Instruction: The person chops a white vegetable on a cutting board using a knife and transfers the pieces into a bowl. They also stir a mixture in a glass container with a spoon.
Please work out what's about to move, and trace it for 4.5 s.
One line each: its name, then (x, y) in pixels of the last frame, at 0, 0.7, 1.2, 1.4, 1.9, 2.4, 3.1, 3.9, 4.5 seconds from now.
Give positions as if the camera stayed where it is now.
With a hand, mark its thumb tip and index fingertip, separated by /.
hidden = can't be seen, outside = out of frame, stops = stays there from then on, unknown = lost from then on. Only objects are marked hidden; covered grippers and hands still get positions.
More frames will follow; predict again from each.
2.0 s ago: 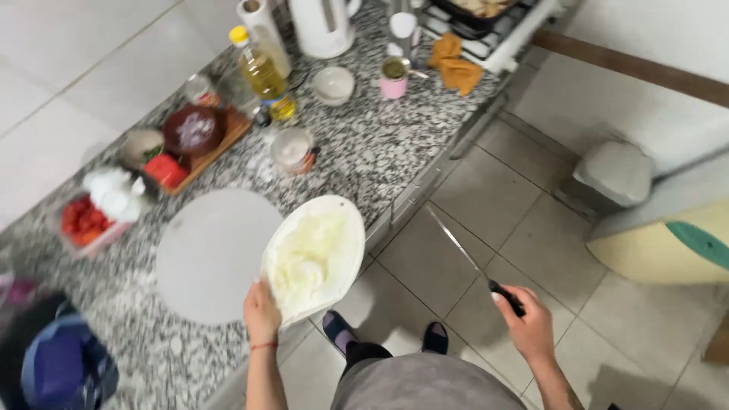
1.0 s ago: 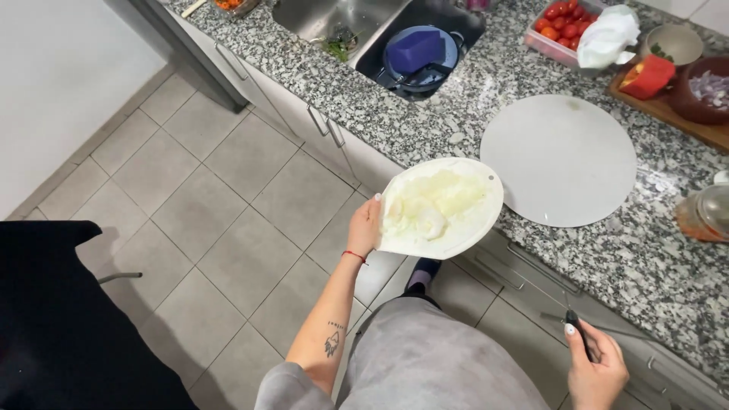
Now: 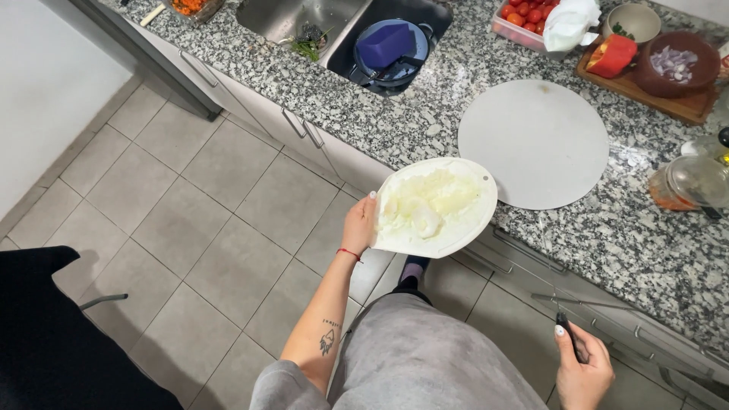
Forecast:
white oval cutting board with chopped onion: (434, 207) (431, 207) (438, 208) (443, 208) (435, 170) (489, 89) (537, 98) (557, 86) (557, 86)
black-handled kitchen knife: (559, 307) (560, 286) (618, 307) (623, 310) (611, 248) (613, 176) (630, 176) (599, 173) (606, 173)
large white onion chunk: (425, 221) (422, 221) (430, 223) (436, 222) (428, 175) (488, 85) (536, 87) (546, 65) (553, 49)
left hand: (372, 194)/(376, 216) (368, 195)/(371, 217) (374, 194)/(381, 215) (380, 193)/(384, 216) (375, 165)/(377, 187) (427, 85)/(433, 102) (481, 80)/(477, 100) (514, 115)/(525, 108) (510, 100)/(537, 69)
right hand: (563, 328)/(571, 324) (573, 326)/(569, 323) (570, 330)/(583, 341) (568, 332)/(585, 343) (571, 275)/(577, 287) (581, 205)/(584, 213) (618, 201)/(631, 211) (610, 202)/(613, 192) (619, 203)/(621, 194)

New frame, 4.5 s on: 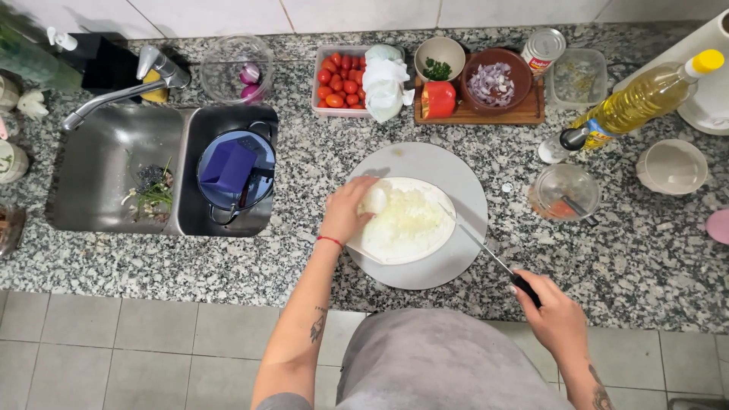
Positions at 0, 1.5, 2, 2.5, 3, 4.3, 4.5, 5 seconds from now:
black-handled kitchen knife: (492, 255) (432, 212) (449, 214) (449, 207) (451, 207) (426, 222) (425, 216) (422, 208)
large white onion chunk: (375, 199) (387, 147) stops
left hand: (371, 215)/(379, 178) (349, 235)/(340, 219) (377, 200)/(375, 192) (348, 201)/(343, 200) (352, 181)/(350, 168) (375, 215)/(369, 214) (373, 212)/(365, 212) (372, 206)/(363, 208)
right hand: (517, 291)/(514, 271) (478, 219)/(461, 212) (497, 224)/(479, 215) (494, 218)/(477, 209) (486, 221)/(473, 212) (450, 236)/(443, 224) (446, 226)/(441, 219) (442, 218)/(436, 211)

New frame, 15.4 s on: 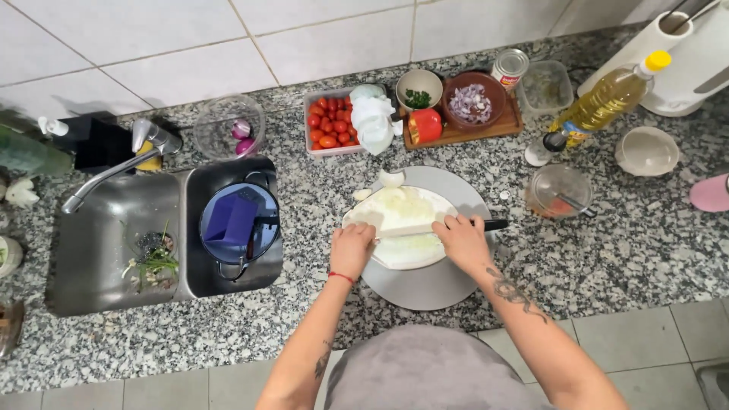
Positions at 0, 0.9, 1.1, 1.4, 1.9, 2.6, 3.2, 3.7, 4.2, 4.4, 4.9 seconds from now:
right hand: (443, 232)/(438, 231) (458, 242)/(447, 240) (457, 239)/(447, 238) (455, 238)/(445, 237) (449, 228)/(442, 231) (443, 216)/(437, 219) (458, 242)/(451, 241) (455, 239)/(448, 239) (453, 233)/(444, 233) (449, 231)/(443, 230) (449, 224)/(442, 226)

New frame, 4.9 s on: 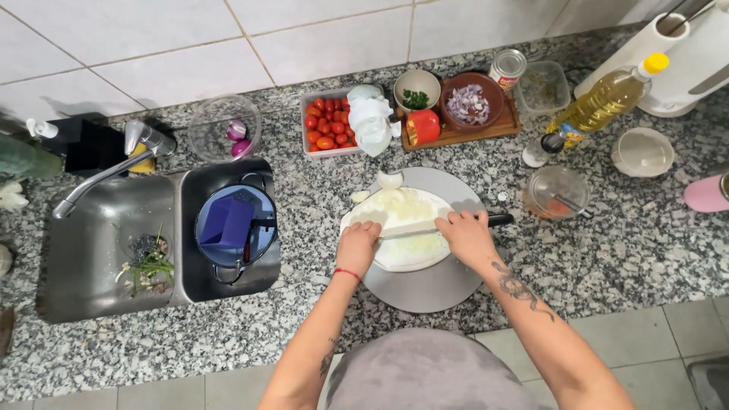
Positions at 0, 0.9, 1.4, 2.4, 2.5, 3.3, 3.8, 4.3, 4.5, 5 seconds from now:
black-handled kitchen knife: (427, 227) (433, 237) (434, 238) (429, 231) (428, 231) (438, 234) (449, 252) (435, 247) (447, 251) (432, 254)
left hand: (380, 240)/(377, 239) (379, 252)/(375, 253) (382, 248)/(380, 251) (377, 245)/(374, 246) (377, 245)/(374, 246) (377, 242)/(376, 244) (384, 248)/(380, 242) outside (388, 308)/(432, 306) (382, 261)/(380, 263)
right hand: (448, 226)/(441, 227) (454, 238)/(451, 241) (451, 238)/(448, 239) (446, 233)/(445, 236) (445, 231)/(444, 234) (459, 241)/(459, 233) (479, 258)/(483, 250) (472, 257)/(480, 247) (482, 256)/(489, 249) (455, 261)/(451, 249)

